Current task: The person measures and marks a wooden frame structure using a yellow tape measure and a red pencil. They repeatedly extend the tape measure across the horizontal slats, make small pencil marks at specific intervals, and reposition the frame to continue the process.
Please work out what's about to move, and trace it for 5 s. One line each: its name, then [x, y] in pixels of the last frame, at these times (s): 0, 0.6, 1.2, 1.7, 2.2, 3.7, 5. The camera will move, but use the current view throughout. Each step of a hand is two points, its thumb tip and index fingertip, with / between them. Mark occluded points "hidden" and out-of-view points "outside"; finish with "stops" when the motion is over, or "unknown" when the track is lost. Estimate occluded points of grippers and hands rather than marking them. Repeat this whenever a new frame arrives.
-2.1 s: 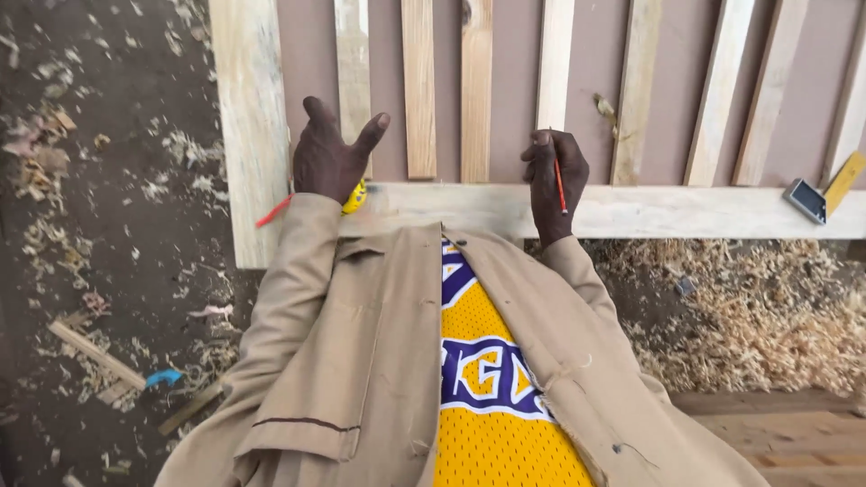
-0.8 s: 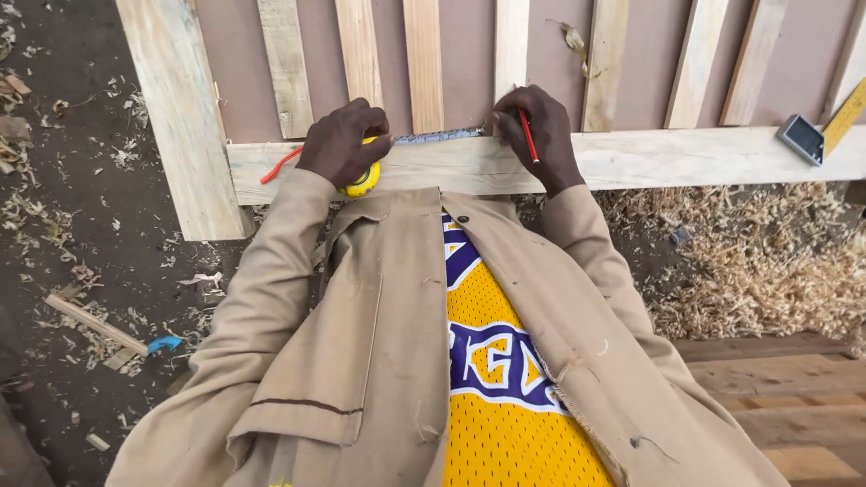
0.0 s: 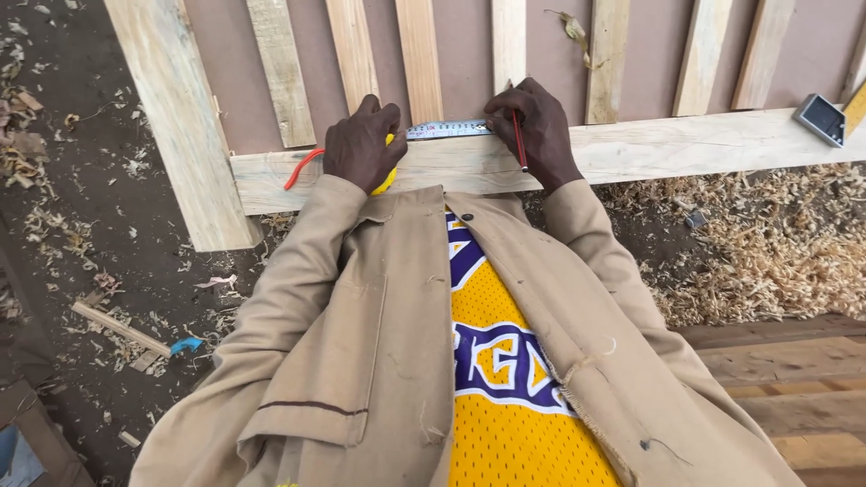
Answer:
yellow tape measure: [386, 176] [374, 177] [362, 185] [358, 180] [358, 187] [361, 184] [308, 145]
red pencil: [518, 137] [527, 139] [582, 116] [567, 116] [571, 161] [595, 252] [566, 188]
pale slat with white patches: [281, 70] [281, 70] [281, 70] [281, 70] [281, 70] [281, 70] [231, 9]
small dry leaf scrap: [575, 31] [575, 31] [575, 31] [575, 31] [563, 78] hidden hidden
left hand: [399, 132]/[389, 134] [404, 142]/[389, 137] [371, 138]/[365, 144] [364, 132]/[361, 140] [359, 138]/[357, 148] [357, 135]/[356, 145] [311, 103]/[254, 86]
right hand: [487, 123]/[488, 111] [492, 112]/[494, 100] [583, 73]/[590, 73] [581, 86]/[597, 68] [552, 118]/[558, 117] [599, 232]/[600, 230] [571, 154]/[568, 152]

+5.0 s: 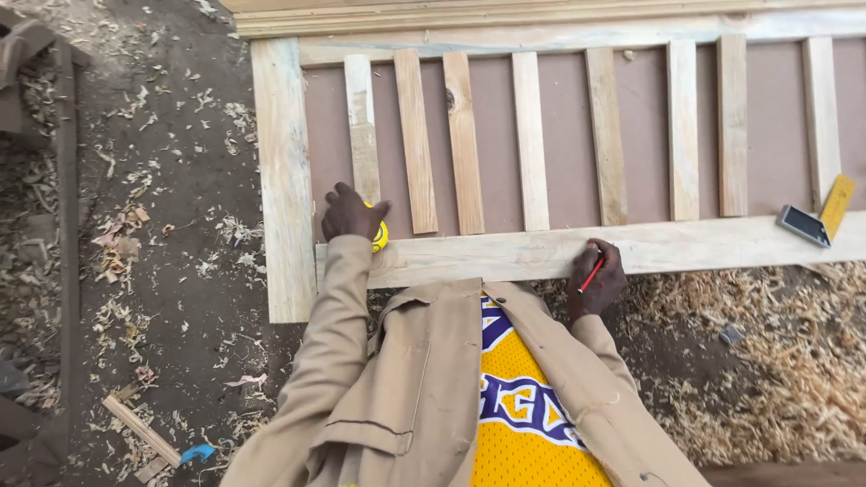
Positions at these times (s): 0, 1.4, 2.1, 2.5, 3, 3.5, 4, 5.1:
yellow tape measure: [379, 235] [454, 274] [393, 258] [394, 261] [401, 247] [383, 234] [408, 232] [396, 247]
red pencil: [591, 273] [519, 269] [581, 232] [558, 216] [557, 218] [556, 217] [557, 220] [550, 212]
pale slat with white patches: [363, 138] [295, 159] stops
tan slat with striped grain: [415, 141] [415, 141] [415, 141] [415, 141] [415, 141] [410, 140] [380, 141] [380, 141]
left hand: [387, 205]/[347, 193] [503, 264]/[488, 234] [417, 237]/[423, 232] [416, 238]/[416, 238] [422, 221]/[419, 223] [404, 204]/[417, 195] [424, 195]/[423, 198] [426, 218]/[426, 224]
right hand: [592, 245]/[589, 244] [488, 250]/[473, 232] [539, 212]/[547, 213] [529, 204]/[532, 200] [532, 201]/[529, 201] [533, 198]/[528, 201] [533, 201]/[527, 203] [529, 188]/[533, 198]

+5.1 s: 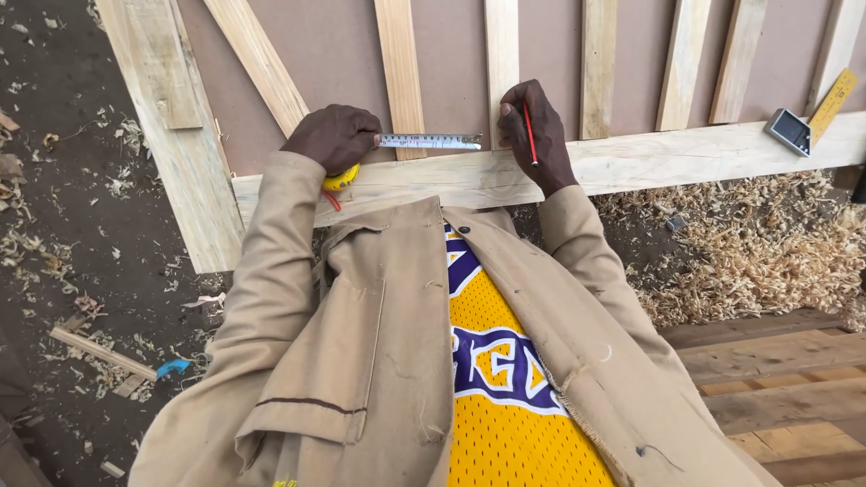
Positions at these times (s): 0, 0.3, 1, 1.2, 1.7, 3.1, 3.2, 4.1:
yellow tape measure: [341, 176] [359, 183] [371, 188] [371, 188] [374, 191] [404, 166] [405, 166] [410, 214]
red pencil: [529, 134] [521, 138] [509, 135] [509, 136] [512, 136] [524, 139] [524, 139] [503, 192]
left hand: [375, 137]/[376, 143] [381, 135]/[371, 150] [395, 143]/[391, 155] [395, 142]/[388, 157] [396, 143]/[385, 158] [431, 110]/[393, 87] [430, 109]/[393, 85] [490, 194]/[458, 140]
right hand: [505, 102]/[509, 112] [492, 121]/[493, 117] [488, 129]/[484, 123] [490, 130]/[486, 126] [493, 130]/[488, 128] [501, 108]/[488, 99] [501, 108]/[488, 101] [454, 190]/[451, 174]

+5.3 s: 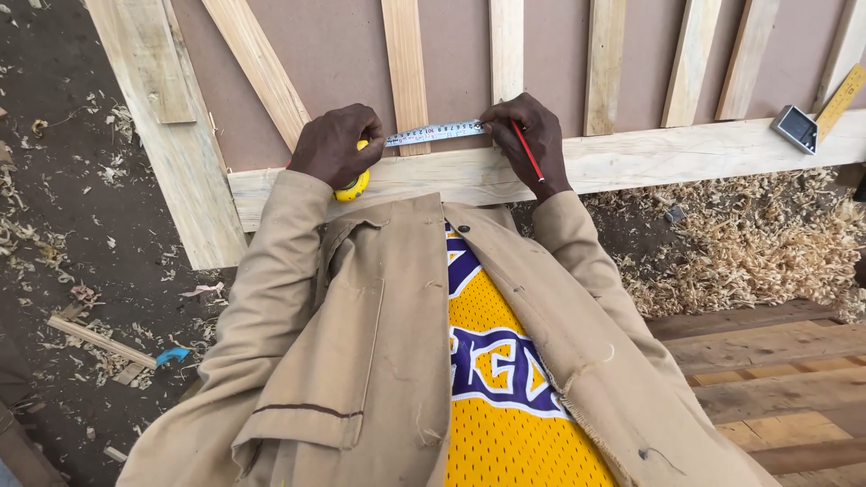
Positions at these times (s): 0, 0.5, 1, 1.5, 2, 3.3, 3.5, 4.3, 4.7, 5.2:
yellow tape measure: [353, 184] [358, 182] [369, 186] [373, 187] [374, 186] [357, 188] [356, 187] [357, 183] [340, 175] [311, 148]
red pencil: [526, 149] [532, 146] [523, 148] [519, 149] [530, 146] [455, 169] [451, 166] [449, 163] [471, 157] [467, 155]
tan slat with striped grain: [257, 70] [257, 70] [257, 70] [257, 70] [257, 70] [257, 70] [257, 70] [257, 70] [257, 62] [285, 55]
left hand: [382, 141]/[378, 139] [388, 144]/[381, 148] [389, 142]/[386, 154] [387, 145]/[389, 154] [392, 147]/[389, 152] [370, 140]/[375, 142] [369, 139]/[375, 141] [368, 134]/[375, 134] [306, 116]/[301, 114] [311, 95]/[263, 69]
right hand: [484, 123]/[484, 116] [487, 121]/[488, 114] [484, 132]/[484, 121] [484, 128]/[483, 121] [497, 118]/[487, 119] [413, 166]/[423, 168] [416, 165]/[412, 167] [414, 164]/[409, 165] [438, 149]/[423, 150] [435, 148]/[420, 150]

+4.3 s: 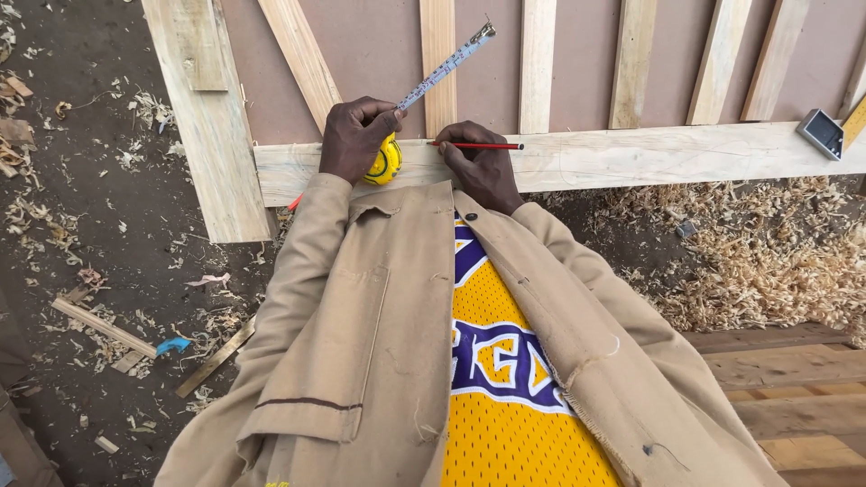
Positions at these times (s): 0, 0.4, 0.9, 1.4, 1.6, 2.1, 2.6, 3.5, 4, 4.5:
yellow tape measure: [383, 162] [366, 155] [339, 127] [362, 126] [363, 126] [356, 161] [386, 200] [253, 187] [264, 184] [273, 186]
red pencil: [478, 145] [501, 138] [497, 136] [492, 133] [492, 133] [500, 144] [462, 153] [463, 113] [443, 125] [442, 127]
tan slat with striped grain: [302, 60] [292, 39] [320, 34] [343, 47] [343, 45] [335, 63] stops
left hand: [398, 113]/[404, 115] [337, 93]/[333, 91] [344, 73]/[299, 42] [363, 71]/[320, 39] [362, 72]/[323, 44] [401, 90]/[323, 57] [466, 173]/[437, 59] [296, 139]/[278, 158] [301, 137]/[290, 143] [299, 144]/[294, 148]
right hand: [443, 144]/[437, 145] [469, 128]/[453, 130] [466, 127]/[450, 129] [458, 125]/[444, 127] [460, 124]/[444, 127] [464, 131]/[447, 129] [417, 152]/[412, 144] [446, 104]/[435, 102] [422, 116]/[416, 117] [417, 128]/[413, 113]

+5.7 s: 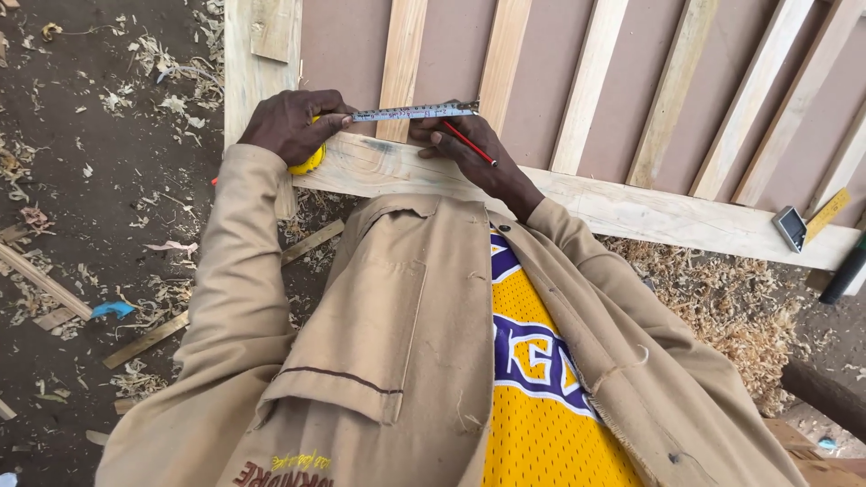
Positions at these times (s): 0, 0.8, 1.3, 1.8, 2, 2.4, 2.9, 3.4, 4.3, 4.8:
yellow tape measure: [307, 158] [305, 156] [314, 155] [332, 151] [332, 154] [386, 131] [388, 131] [386, 131] [194, 162] [212, 152]
red pencil: [465, 141] [504, 138] [494, 145] [493, 145] [493, 144] [493, 144] [496, 144] [496, 144] [466, 150] [411, 120]
left hand: [349, 116]/[330, 128] [356, 121]/[352, 115] [354, 120]/[359, 125] [371, 124]/[371, 131] [370, 124]/[370, 131] [372, 128]/[370, 134] [373, 129]/[369, 136] [373, 130]/[370, 138] [241, 121]/[226, 125] [255, 119]/[241, 119]
right hand: [430, 134]/[417, 134] [483, 126]/[480, 126] [473, 139]/[466, 136] [472, 137]/[469, 133] [472, 137]/[469, 132] [473, 136]/[471, 131] [477, 135]/[471, 127] [477, 135]/[471, 127] [445, 125]/[432, 126] [402, 122]/[390, 105]

